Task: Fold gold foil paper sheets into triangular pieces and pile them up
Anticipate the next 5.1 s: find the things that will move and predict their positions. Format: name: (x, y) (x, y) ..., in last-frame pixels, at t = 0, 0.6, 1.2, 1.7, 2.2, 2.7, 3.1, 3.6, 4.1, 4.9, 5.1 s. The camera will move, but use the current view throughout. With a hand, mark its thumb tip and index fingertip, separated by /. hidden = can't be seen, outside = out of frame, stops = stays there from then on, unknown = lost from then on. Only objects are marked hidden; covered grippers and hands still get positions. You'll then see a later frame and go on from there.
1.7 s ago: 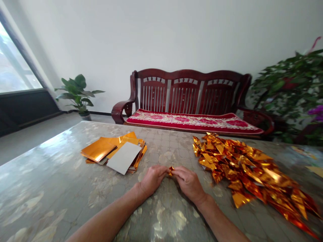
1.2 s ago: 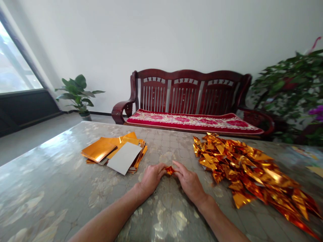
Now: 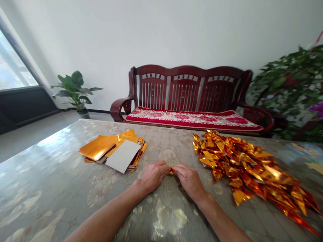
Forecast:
left hand: (169, 170)/(166, 176) (169, 171)/(167, 176) (168, 172)/(168, 177) (165, 166)/(167, 169) (165, 167)/(167, 168) (164, 166)/(163, 171) (166, 169)/(168, 163) (171, 171)/(169, 171) (170, 169)/(170, 170) (167, 168)/(170, 169) (169, 171)/(172, 171)
right hand: (176, 170)/(170, 170) (174, 171)/(169, 171) (176, 171)/(169, 169) (175, 169)/(169, 165) (179, 168)/(174, 165) (179, 169)/(170, 169) stops

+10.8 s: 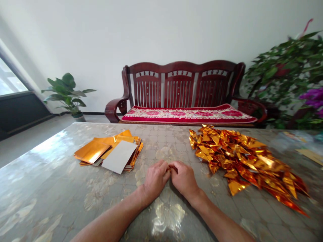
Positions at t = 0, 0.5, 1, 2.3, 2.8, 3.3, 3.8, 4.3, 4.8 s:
left hand: (167, 169)/(168, 173) (164, 163)/(165, 166) (164, 167)/(164, 171) (160, 168)/(165, 166) (162, 156)/(166, 159) (166, 161)/(165, 159) (166, 160)/(164, 159) (168, 163)/(165, 161) (166, 163)/(166, 159)
right hand: (174, 168)/(168, 168) (175, 165)/(170, 162) (173, 166)/(168, 165) (176, 162)/(171, 160) (177, 162)/(171, 161) (179, 160)/(173, 154) (172, 164)/(169, 164) (173, 162)/(171, 165) (181, 158)/(176, 155)

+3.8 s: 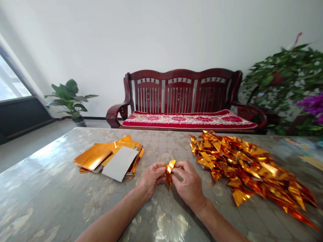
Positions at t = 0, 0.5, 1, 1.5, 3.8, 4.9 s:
left hand: (168, 167)/(165, 166) (170, 170)/(167, 168) (168, 171)/(168, 166) (166, 173)/(168, 168) (168, 178)/(171, 175) (171, 178)/(171, 171)
right hand: (174, 172)/(171, 171) (175, 170)/(173, 173) (183, 166)/(178, 163) (178, 173)/(172, 169) (177, 169)/(172, 164) (184, 166)/(177, 160)

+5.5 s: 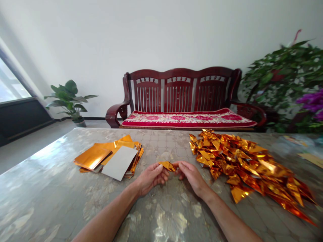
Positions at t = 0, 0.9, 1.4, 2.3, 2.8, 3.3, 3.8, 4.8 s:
folded gold foil piece: (169, 166) (168, 169) (169, 171) (168, 173) (168, 173) (169, 179) (171, 182) (182, 156)
left hand: (165, 165)/(167, 172) (163, 163)/(164, 169) (166, 168)/(163, 169) (164, 176)/(167, 178) (164, 175)/(166, 178) (166, 179)/(167, 185) (166, 182)/(168, 189) (162, 169)/(161, 156)
right hand: (178, 163)/(173, 165) (175, 168)/(173, 171) (177, 166)/(174, 168) (173, 177)/(168, 177) (172, 176)/(168, 177) (172, 179)/(173, 185) (174, 182)/(175, 188) (190, 160)/(185, 160)

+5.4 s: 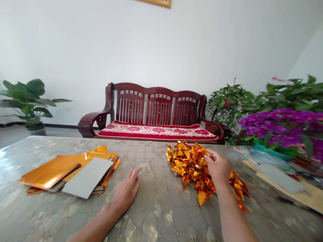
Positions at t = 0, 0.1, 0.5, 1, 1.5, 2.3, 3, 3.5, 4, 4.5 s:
folded gold foil piece: (202, 152) (204, 153) (206, 157) (203, 154) (168, 150) (171, 142) (165, 141) (169, 147) (166, 153) (166, 153)
left hand: (137, 182)/(141, 170) (137, 183)/(141, 170) (137, 183)/(142, 173) (138, 183)/(143, 173) (139, 184)/(144, 182) (140, 183)/(144, 185) stops
right hand: (206, 155)/(206, 150) (209, 157)/(209, 152) (211, 160)/(210, 156) (209, 157)/(203, 152) (168, 149)/(166, 151) (176, 145)/(171, 143) (172, 145)/(167, 144) (174, 148)/(171, 149) (176, 147)/(170, 146) (153, 177)/(144, 174)

